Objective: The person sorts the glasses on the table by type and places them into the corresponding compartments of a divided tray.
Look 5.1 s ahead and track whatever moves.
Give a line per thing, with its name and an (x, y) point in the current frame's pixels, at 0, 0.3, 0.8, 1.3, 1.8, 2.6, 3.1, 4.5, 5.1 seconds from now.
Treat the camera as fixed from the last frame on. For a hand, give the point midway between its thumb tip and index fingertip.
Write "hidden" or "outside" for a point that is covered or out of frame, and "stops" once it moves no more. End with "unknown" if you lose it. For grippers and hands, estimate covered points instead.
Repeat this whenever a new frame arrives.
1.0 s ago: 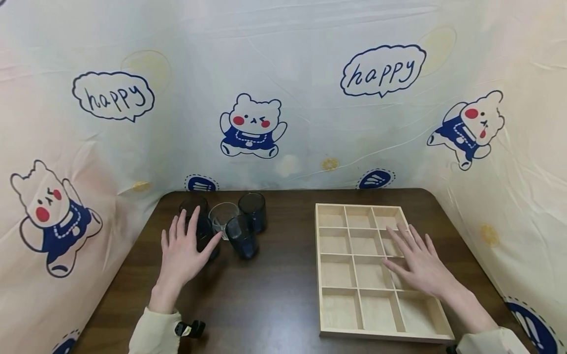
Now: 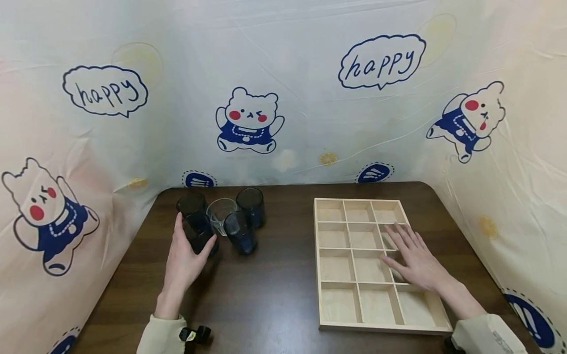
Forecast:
dark smoky glass tumbler: (200, 234) (199, 234) (198, 234) (198, 235) (196, 235) (194, 234) (204, 226) (271, 223) (294, 219)
left hand: (187, 225) (185, 225) (184, 228) (188, 230) (186, 228) (179, 222) (191, 216) (262, 212) (285, 207)

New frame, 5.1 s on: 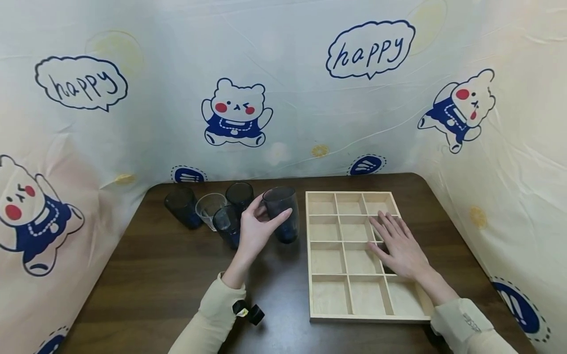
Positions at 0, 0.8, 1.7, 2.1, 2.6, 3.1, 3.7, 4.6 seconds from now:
dark smoky glass tumbler: (283, 213) (304, 200) (319, 191) (324, 191) (326, 194) (321, 196) stops
left hand: (274, 202) (295, 186) (311, 180) (316, 182) (318, 190) (313, 194) (305, 195) (237, 185)

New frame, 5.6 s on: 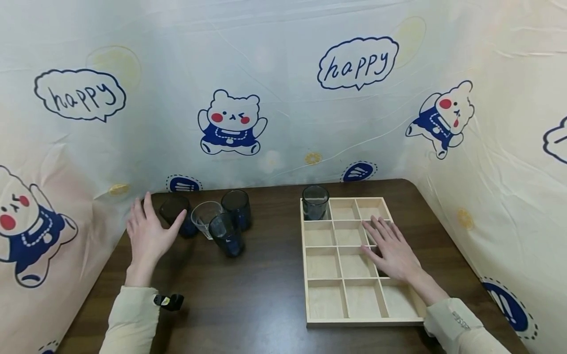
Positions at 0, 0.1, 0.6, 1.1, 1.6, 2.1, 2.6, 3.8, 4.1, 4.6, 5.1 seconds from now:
dark smoky glass tumbler: (178, 215) (178, 215) (178, 215) (178, 215) (179, 215) (178, 215) (173, 221) (182, 216) (189, 215) (213, 216) (241, 219)
left hand: (156, 201) (156, 203) (159, 209) (162, 209) (168, 209) (168, 209) (160, 211) (169, 204) (176, 202) (202, 202) (233, 206)

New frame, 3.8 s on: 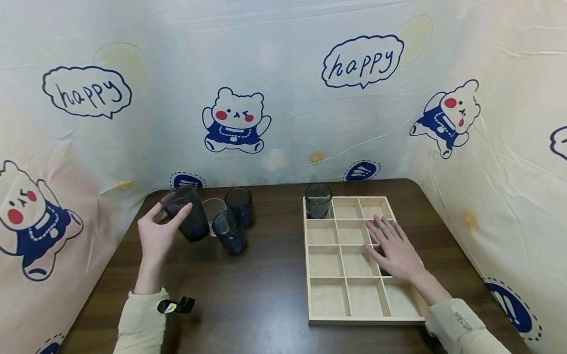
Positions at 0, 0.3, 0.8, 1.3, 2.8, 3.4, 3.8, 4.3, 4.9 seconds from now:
dark smoky glass tumbler: (186, 213) (193, 212) (217, 213) (245, 216) (311, 217) (319, 218) (321, 221) stops
left hand: (173, 201) (180, 199) (206, 200) (237, 203) (305, 204) (312, 210) (315, 216) (314, 221) (315, 222)

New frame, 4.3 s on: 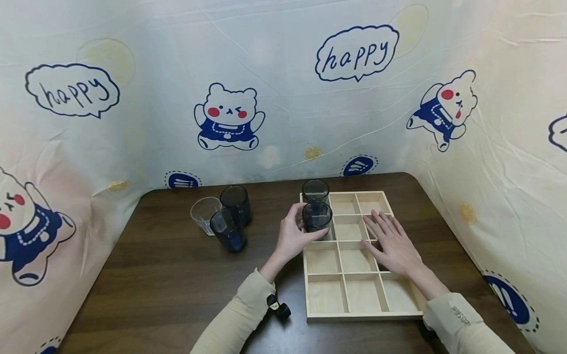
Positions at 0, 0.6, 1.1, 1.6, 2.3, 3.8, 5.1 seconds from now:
left hand: (311, 218) (311, 219) (311, 219) (307, 219) (277, 217) (214, 225) (226, 227)

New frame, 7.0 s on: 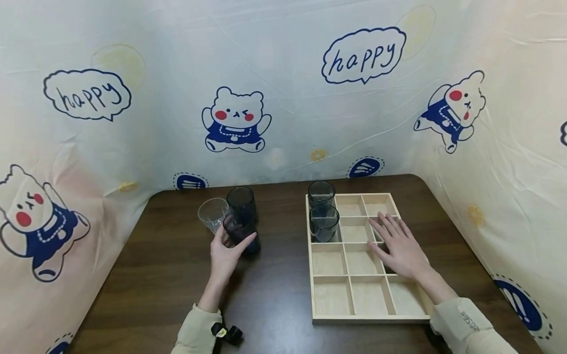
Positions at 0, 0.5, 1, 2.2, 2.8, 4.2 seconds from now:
dark smoky glass tumbler: (241, 233) (252, 231) (264, 229) (301, 234) (316, 238) (330, 247)
left hand: (236, 225) (246, 222) (258, 220) (297, 226) (312, 232) (326, 245)

